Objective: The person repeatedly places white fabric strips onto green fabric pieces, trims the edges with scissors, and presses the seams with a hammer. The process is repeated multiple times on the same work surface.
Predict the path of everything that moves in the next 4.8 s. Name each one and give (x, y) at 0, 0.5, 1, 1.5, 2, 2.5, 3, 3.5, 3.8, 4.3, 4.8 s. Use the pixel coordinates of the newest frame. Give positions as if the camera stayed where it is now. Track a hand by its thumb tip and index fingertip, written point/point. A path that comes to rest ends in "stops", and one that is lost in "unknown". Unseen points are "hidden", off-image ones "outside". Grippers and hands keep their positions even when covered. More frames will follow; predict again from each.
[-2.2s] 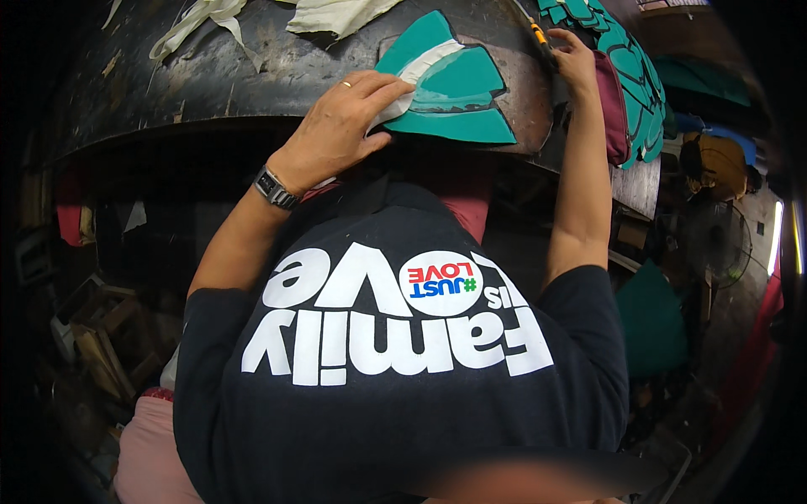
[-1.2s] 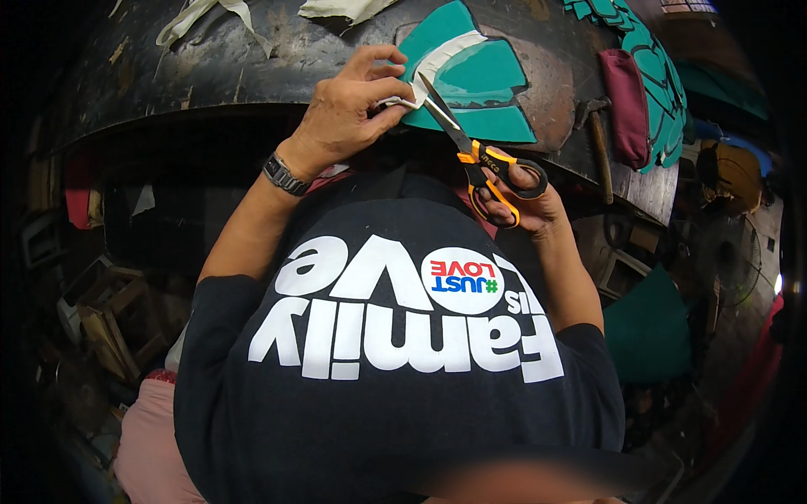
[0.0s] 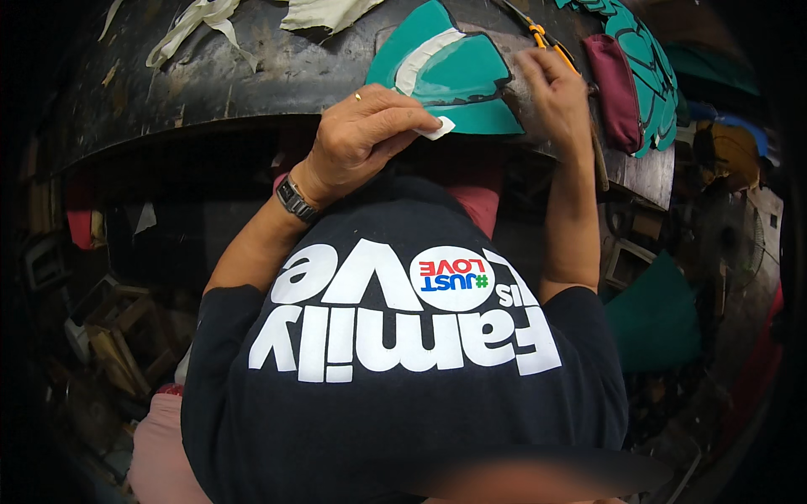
orange and black scissors: (537, 31) (537, 31) (537, 31) (537, 31) (541, 32) (528, 63) (493, 120) (492, 130) stops
green fabric shoe upper: (450, 72) (449, 68) (450, 66) (453, 62) (459, 87) stops
short white fabric strip: (435, 129) (478, 107) (477, 100) (472, 92) (465, 79) (460, 77) (456, 74) (448, 69) stops
left hand: (413, 129)/(429, 119) (461, 127)/(472, 105) (463, 109)/(463, 103) (475, 106)/(466, 92) (464, 88)/(465, 82) (466, 83)/(459, 78) (461, 80)/(455, 83) (451, 73)/(449, 80) stops
right hand: (517, 64)/(515, 56) (493, 105)/(494, 104) (488, 100)/(498, 98) (487, 100)/(489, 94) (555, 50)/(557, 34) (556, 96)/(535, 72) (503, 176)/(503, 124) (486, 183)/(501, 131) (491, 177)/(495, 133) (478, 181)/(496, 133) (488, 172)/(494, 132)

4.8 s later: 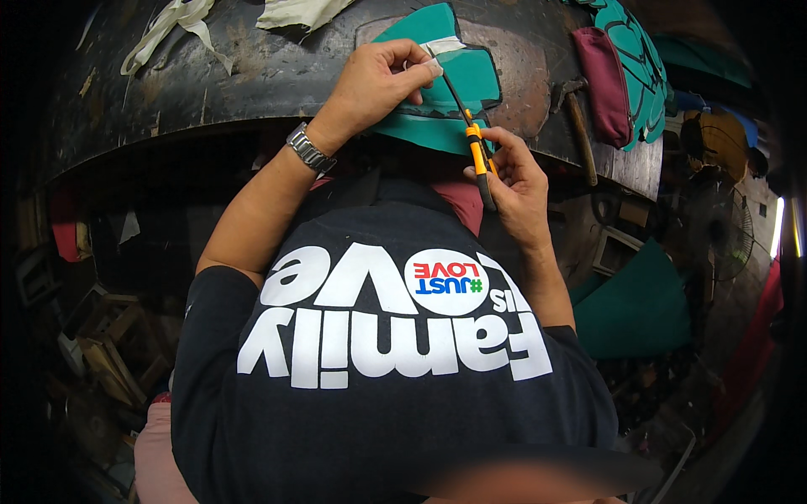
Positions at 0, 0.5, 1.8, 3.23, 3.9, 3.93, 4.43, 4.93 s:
orange and black scissors: (473, 131) (556, 65) (544, 53) stops
short white fabric strip: (427, 64) (475, 102) (474, 106) (453, 102) (446, 109) (445, 109) stops
left hand: (438, 70)/(435, 74) (474, 106)/(478, 93) (471, 111)/(485, 86) (427, 96)/(420, 87) (422, 108)/(427, 87) stops
right hand: (474, 171)/(480, 129) (561, 93)/(569, 77) (489, 116)/(500, 88) (486, 132)/(478, 105) (486, 131)/(469, 103) (486, 131)/(467, 103) (477, 132)/(458, 107) (461, 136)/(439, 108)

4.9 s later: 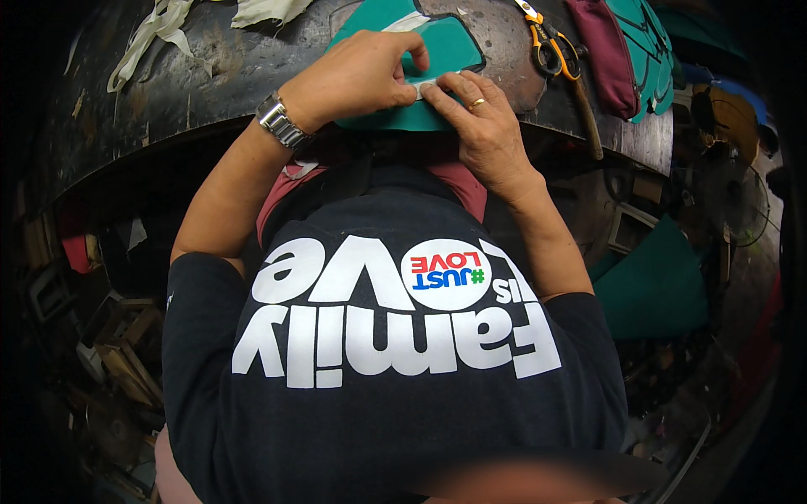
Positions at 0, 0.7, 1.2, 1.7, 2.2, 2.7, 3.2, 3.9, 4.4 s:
green fabric shoe upper: (426, 55) (415, 53) (432, 39) (427, 43) stops
short white fabric strip: (426, 88) (434, 85) (459, 69) stops
long white fabric strip: hidden hidden (190, 52) (190, 52) (201, 93) (344, 84) (337, 158) (359, 144) (352, 177)
bunch of white fabric strips: (160, 21) (160, 21) (160, 21) (158, 24) (176, 11) (185, 6) outside outside outside
left hand: (409, 89)/(416, 63) (394, 135)/(416, 91) (414, 127)/(456, 80) (186, 30)/(174, 12) (182, 18)/(174, 8) outside outside (415, 174)/(448, 77) (452, 203)/(522, 83)
right hand: (454, 114)/(426, 86) (448, 131)/(438, 75) (471, 120)/(463, 69) (267, 99)/(276, 73) (233, 131)/(242, 128) (551, 271)/(538, 254) (511, 274)/(506, 260) (430, 170)/(440, 161) (473, 205)/(476, 188)

